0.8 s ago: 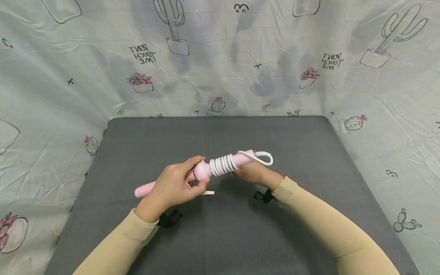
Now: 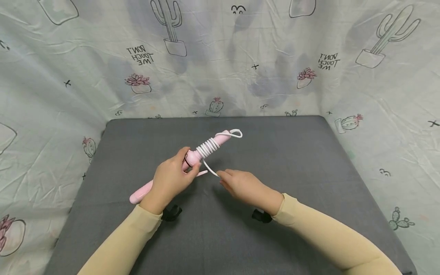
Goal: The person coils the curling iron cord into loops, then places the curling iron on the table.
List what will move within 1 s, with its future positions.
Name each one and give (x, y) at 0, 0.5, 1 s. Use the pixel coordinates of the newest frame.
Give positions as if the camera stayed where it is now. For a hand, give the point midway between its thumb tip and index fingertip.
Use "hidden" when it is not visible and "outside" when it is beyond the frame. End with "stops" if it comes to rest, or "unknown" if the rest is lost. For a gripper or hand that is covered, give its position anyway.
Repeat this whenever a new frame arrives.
pink curling iron with white cord: (191, 159) (206, 179) (209, 196)
left hand: (191, 158) (202, 183) (211, 196)

